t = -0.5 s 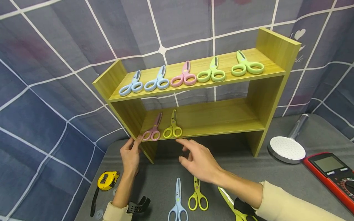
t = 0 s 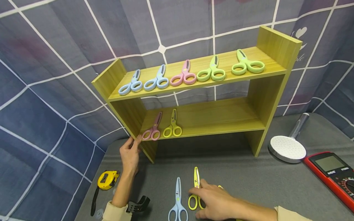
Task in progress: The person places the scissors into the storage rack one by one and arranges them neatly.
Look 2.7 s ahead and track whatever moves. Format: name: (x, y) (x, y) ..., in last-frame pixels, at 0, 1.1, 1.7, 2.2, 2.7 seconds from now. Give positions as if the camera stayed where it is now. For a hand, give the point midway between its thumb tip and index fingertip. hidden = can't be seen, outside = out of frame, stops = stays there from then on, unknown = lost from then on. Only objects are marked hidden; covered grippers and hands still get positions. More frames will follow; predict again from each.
yellow safety scissors: (197, 191) (199, 195) (193, 189) (199, 159) (195, 134)
right hand: (191, 209) (198, 204) (195, 190) (205, 167) (195, 140)

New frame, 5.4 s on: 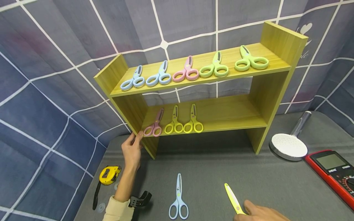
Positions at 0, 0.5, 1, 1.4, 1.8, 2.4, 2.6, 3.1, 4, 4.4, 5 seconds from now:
yellow safety scissors: hidden (233, 183) (222, 141) (215, 126) (213, 117) stops
light blue safety scissors: (179, 198) (179, 198) (179, 198) (179, 198) (179, 198) (179, 198) (179, 198) (179, 198) (215, 167) (242, 135) (243, 123)

